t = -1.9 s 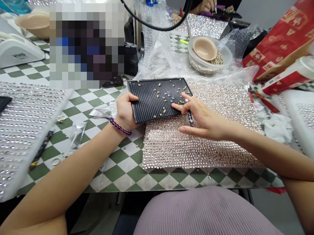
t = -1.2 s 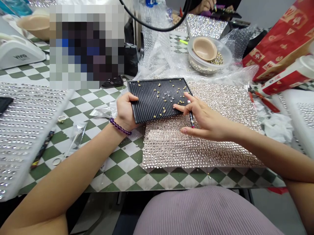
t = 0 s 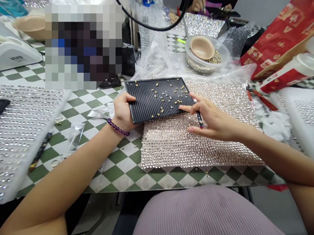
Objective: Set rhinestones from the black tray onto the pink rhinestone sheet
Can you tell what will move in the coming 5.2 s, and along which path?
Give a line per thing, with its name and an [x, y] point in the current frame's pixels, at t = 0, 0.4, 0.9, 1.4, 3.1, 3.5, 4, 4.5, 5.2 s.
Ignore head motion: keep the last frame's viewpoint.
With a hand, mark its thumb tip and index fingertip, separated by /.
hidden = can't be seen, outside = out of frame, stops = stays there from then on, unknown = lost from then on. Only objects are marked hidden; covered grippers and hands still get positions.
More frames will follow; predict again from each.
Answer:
rhinestone picker pen: [200, 119] [198, 111] [199, 111] [198, 115] [192, 113] [194, 110] [189, 109] [190, 108] [197, 106]
right hand: [188, 130]/[190, 119] [188, 121]/[191, 112] [189, 120]/[192, 112] [186, 124]/[190, 116] [180, 125]/[184, 114] [181, 120]/[184, 111] [177, 119]/[180, 110] [179, 117]/[182, 109] [183, 116]/[188, 107]

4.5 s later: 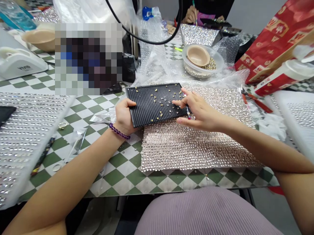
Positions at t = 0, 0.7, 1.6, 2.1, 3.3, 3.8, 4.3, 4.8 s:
rhinestone picker pen: [188, 112] [194, 110] [196, 108] [196, 107] [193, 102] stops
right hand: [177, 121]/[181, 113] [182, 120]/[185, 111] [185, 116]/[188, 109] [185, 116]/[188, 108] [182, 110]/[184, 101] [182, 110]/[184, 102] [182, 110]/[181, 101] [181, 111]/[185, 103]

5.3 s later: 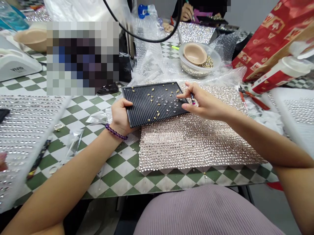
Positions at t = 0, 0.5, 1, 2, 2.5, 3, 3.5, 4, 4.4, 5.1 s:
rhinestone picker pen: [192, 98] [189, 99] [191, 100] [189, 101] [190, 100] [190, 101] [191, 103] [191, 106] [192, 103] [193, 102]
right hand: [183, 106]/[187, 99] [181, 108]/[182, 101] [182, 108]/[183, 101] [181, 109]/[180, 101] [181, 109]/[181, 101] [182, 109]/[182, 102] [183, 111]/[181, 104] [184, 113]/[183, 107] [184, 110]/[184, 105] [185, 109]/[185, 104]

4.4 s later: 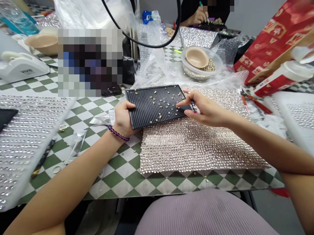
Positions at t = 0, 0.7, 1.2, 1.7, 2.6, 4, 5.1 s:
rhinestone picker pen: [194, 106] [194, 105] [198, 99] [197, 99] [196, 95] [190, 94] [186, 92]
right hand: [186, 113]/[186, 108] [187, 112]/[187, 107] [192, 105]/[193, 100] [191, 105]/[190, 99] [191, 101]/[193, 96] [186, 99]/[186, 94] [184, 99]/[183, 92]

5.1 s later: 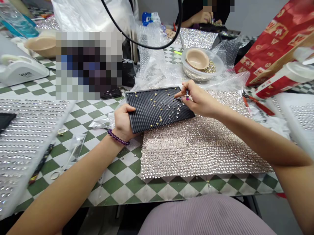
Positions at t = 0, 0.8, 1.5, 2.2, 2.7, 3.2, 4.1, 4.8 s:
rhinestone picker pen: [187, 94] [184, 95] [185, 94] [184, 95] [184, 96] [186, 99] [188, 102] [197, 97]
right hand: [185, 102]/[184, 95] [181, 101]/[181, 95] [181, 100]/[182, 95] [181, 101]/[180, 95] [182, 103]/[181, 97] [182, 105]/[180, 100] [183, 107]/[182, 102] [191, 103]/[192, 97]

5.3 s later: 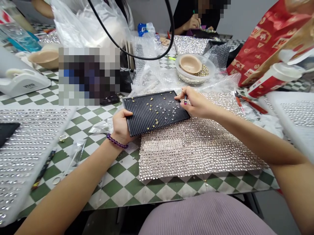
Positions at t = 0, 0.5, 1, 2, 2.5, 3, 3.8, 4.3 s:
rhinestone picker pen: [185, 99] [183, 106] [186, 101] [180, 93] [183, 94] [173, 103] [181, 107] [181, 106]
right hand: [182, 105]/[182, 100] [177, 108]/[178, 105] [180, 104]/[181, 101] [176, 99]/[177, 94] [179, 99]/[180, 94] [173, 108]/[168, 103] [177, 113]/[176, 109] [177, 113]/[176, 109]

